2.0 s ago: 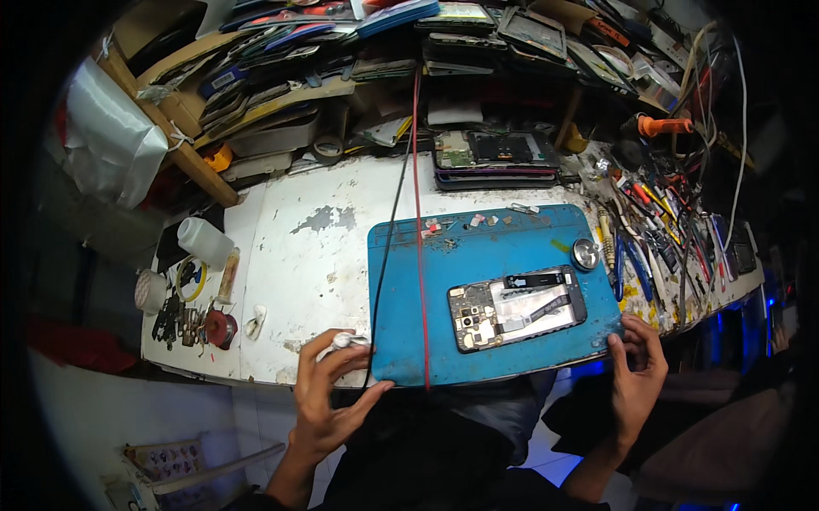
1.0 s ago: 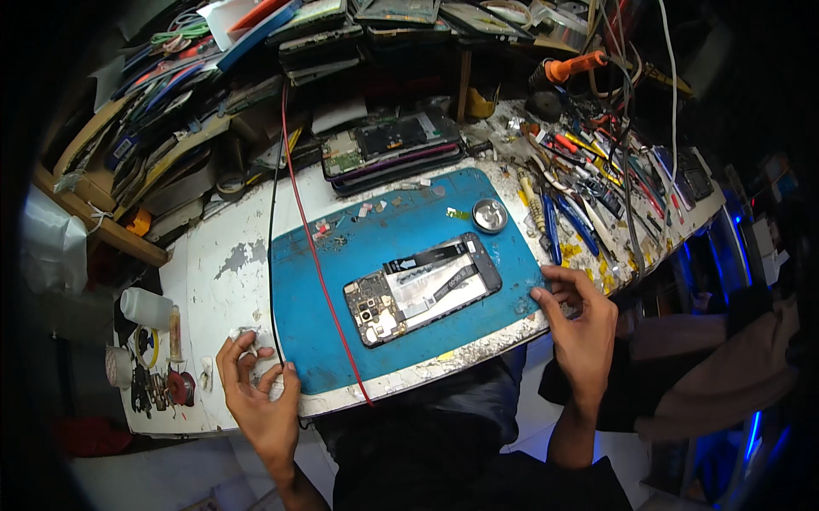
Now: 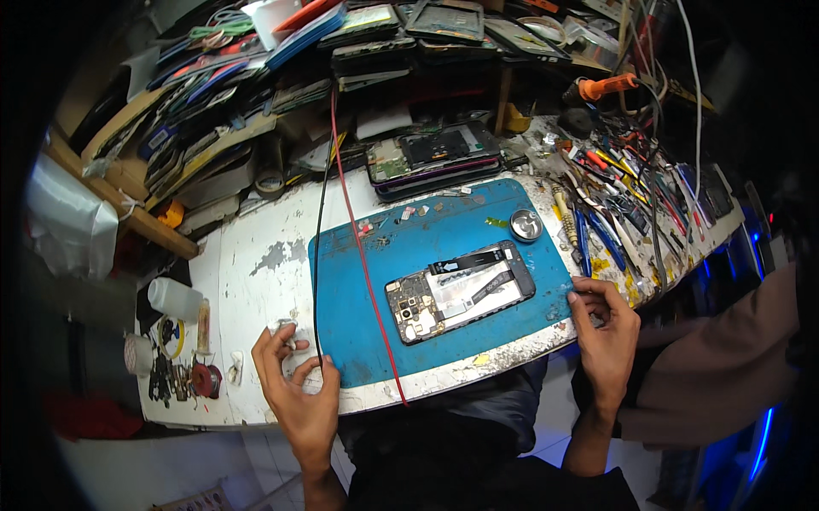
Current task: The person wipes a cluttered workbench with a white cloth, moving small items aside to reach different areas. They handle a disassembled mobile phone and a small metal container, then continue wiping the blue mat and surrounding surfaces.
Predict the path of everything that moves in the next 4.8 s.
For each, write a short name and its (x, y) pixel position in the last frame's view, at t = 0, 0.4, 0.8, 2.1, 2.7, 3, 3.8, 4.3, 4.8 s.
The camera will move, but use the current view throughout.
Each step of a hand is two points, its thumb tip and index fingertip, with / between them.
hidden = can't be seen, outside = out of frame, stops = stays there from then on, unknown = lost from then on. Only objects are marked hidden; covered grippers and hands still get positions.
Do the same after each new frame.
crumpled white cloth: (282, 330) (283, 332) (286, 333) (257, 378) (242, 366) (248, 366) (266, 366) stops
round metal bottle cap: (526, 226) (526, 226) (526, 226) (526, 226) (526, 226) (526, 226) (542, 173) (187, 234) hidden
left hand: (324, 364)/(290, 326) (320, 367)/(289, 328) (322, 369)/(293, 331) (270, 389)/(254, 388) (252, 374)/(239, 354) (257, 374)/(241, 349) (276, 384)/(239, 351) (182, 330)/(142, 305) (200, 298)/(175, 284)
right hand: (572, 297)/(576, 284) (572, 300)/(575, 285) (575, 302)/(576, 290) (577, 237)/(582, 216) (595, 247)/(600, 228) (569, 256)/(588, 219) (540, 196)/(535, 148) (209, 237)/(183, 226) (173, 266)/(170, 262)

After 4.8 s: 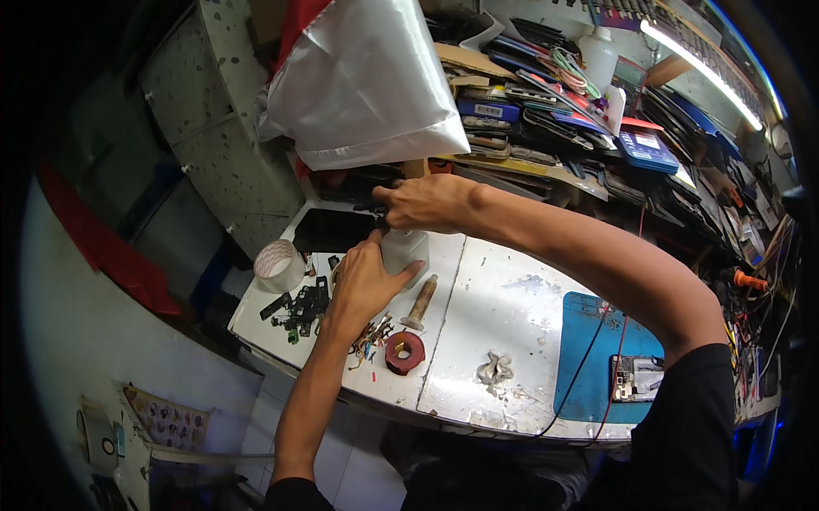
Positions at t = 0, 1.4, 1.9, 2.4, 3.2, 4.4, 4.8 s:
right hand: (411, 222)/(403, 215) (430, 242)/(389, 225) (422, 239)/(392, 232) (401, 244)/(415, 226) (403, 253)/(406, 225) (403, 244)/(418, 221) (404, 258)/(406, 219)

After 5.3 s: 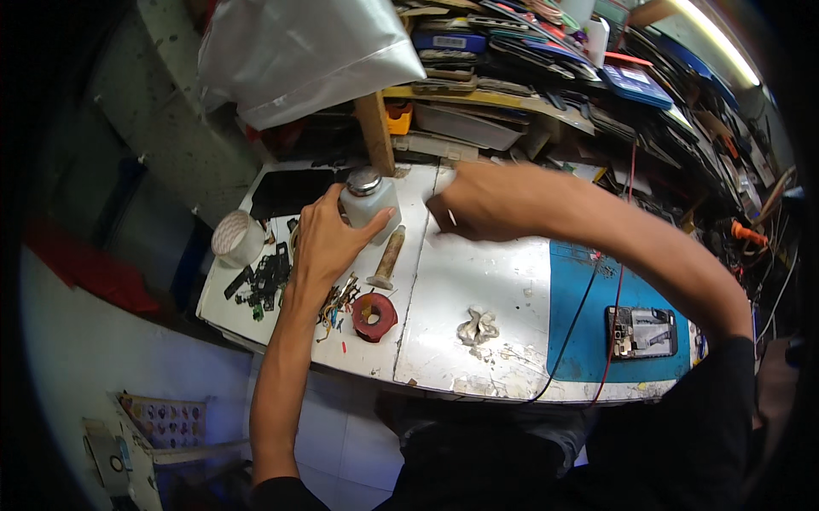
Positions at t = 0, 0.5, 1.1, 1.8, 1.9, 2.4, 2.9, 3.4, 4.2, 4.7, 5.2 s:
crumpled white cloth: (480, 331) (474, 293) (482, 315) (465, 263) (465, 267) (455, 264) (444, 264) (445, 274) (400, 164) stops
small stained white cloth wad: (476, 322) (490, 277) (501, 271) (496, 258) (496, 256) (493, 247) stops
left hand: (389, 214)/(353, 196) (389, 217)/(344, 183) (388, 215)/(343, 182) (384, 221)/(340, 172) (383, 221)/(339, 171) (396, 242)/(382, 196) (422, 288)/(437, 275) (421, 281)/(424, 267) (339, 213)/(328, 179) (347, 215)/(337, 180) (350, 215)/(341, 178)
right hand: (438, 250)/(448, 230) (492, 300)/(479, 289) (498, 291)/(489, 261) (483, 270)/(458, 247) (478, 281)/(460, 245) (463, 296)/(445, 229) (455, 298)/(431, 249) (454, 282)/(447, 262) (411, 172)/(419, 176) (406, 171)/(415, 177) (409, 170)/(412, 173)

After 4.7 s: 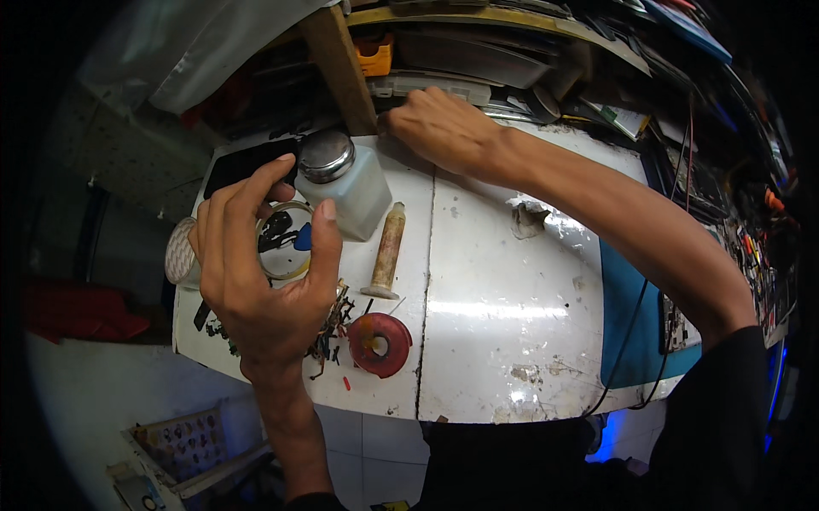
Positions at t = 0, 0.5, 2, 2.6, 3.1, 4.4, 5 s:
crumpled white cloth: (384, 125) (384, 120) (395, 114) (397, 119) (385, 143) (386, 144) hidden
left hand: (315, 206)/(289, 158) (320, 206)/(294, 155) (349, 212)/(287, 172) (341, 217)/(284, 175) (351, 213)/(288, 174) (368, 215)/(295, 155) (363, 218)/(296, 151)
right hand: (393, 124)/(406, 131) (397, 123)/(401, 126) (397, 127)/(391, 122) (406, 132)/(403, 128) (407, 140)/(397, 142) (403, 143)/(409, 143) (407, 126)/(414, 127)

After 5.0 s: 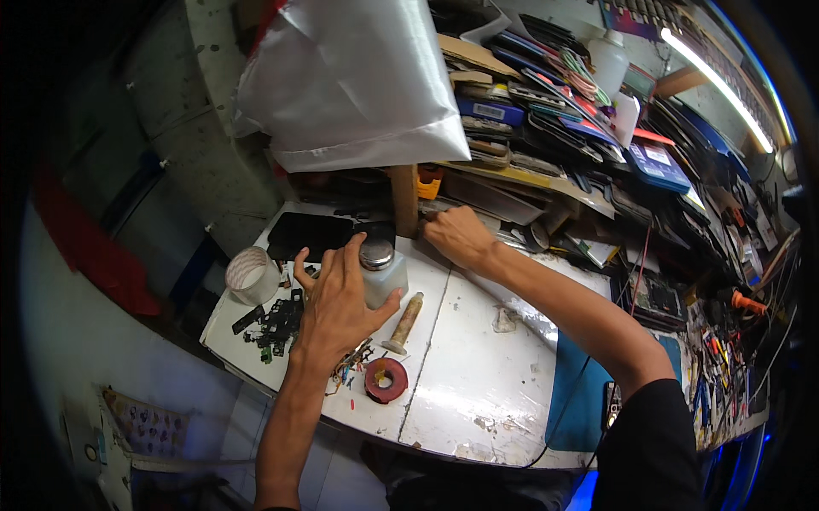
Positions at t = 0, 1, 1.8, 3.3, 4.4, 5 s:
crumpled white cloth: hidden hidden (441, 285) (498, 317) (524, 356) (435, 362)
red wire spool: (385, 379) (385, 379) (385, 379) (385, 379) (382, 373) (353, 365)
left hand: (393, 296)/(361, 235) (396, 294)/(363, 236) (397, 294)/(363, 235) (395, 292)/(360, 229) (384, 395)/(373, 361) (344, 374)/(336, 359)
right hand: (437, 235)/(442, 238) (435, 243)/(442, 244) (453, 283)/(443, 276) (501, 328)/(501, 310) (524, 367)/(528, 358) (443, 385)/(440, 372)

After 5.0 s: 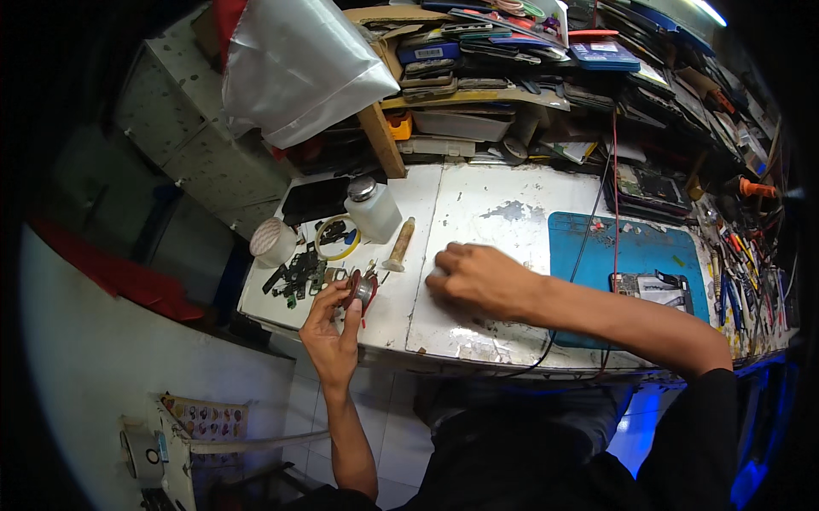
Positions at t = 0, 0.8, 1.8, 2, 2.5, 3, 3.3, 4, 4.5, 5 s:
crumpled white cloth: (435, 277) hidden (710, 239) (725, 322) (710, 335) (716, 334) (700, 335) (629, 331) (630, 320) (620, 314)
small stained white cloth wad: hidden hidden (709, 243) (723, 325) (706, 337) (714, 336) (696, 337) (637, 328) (636, 317) (623, 310)
red wire spool: (361, 291) (371, 324) (387, 296) stops
red cable: (616, 249) (616, 249) (616, 249) (616, 249) (616, 249) (603, 221) (576, 209) (610, 221) stops
black cable: (580, 255) (580, 255) (580, 255) (580, 255) (580, 255) (584, 221) (571, 217) (589, 223) stops
left hand: (357, 303)/(348, 291) (370, 346)/(364, 327) (507, 353)/(515, 335) (523, 354)/(541, 338) (520, 349)/(530, 336) (590, 369)/(591, 350) (555, 337)/(555, 326) (612, 350)/(618, 329) (611, 344)/(613, 322) (601, 333)/(601, 323)
right hand: (445, 297)/(442, 287) (439, 244)/(434, 234) (712, 252)/(707, 240) (732, 325)/(734, 312) (712, 344)/(716, 330) (709, 346)/(732, 325) (689, 346)/(723, 331) (641, 349)/(655, 335) (640, 351)/(653, 333) (616, 341)/(634, 326)

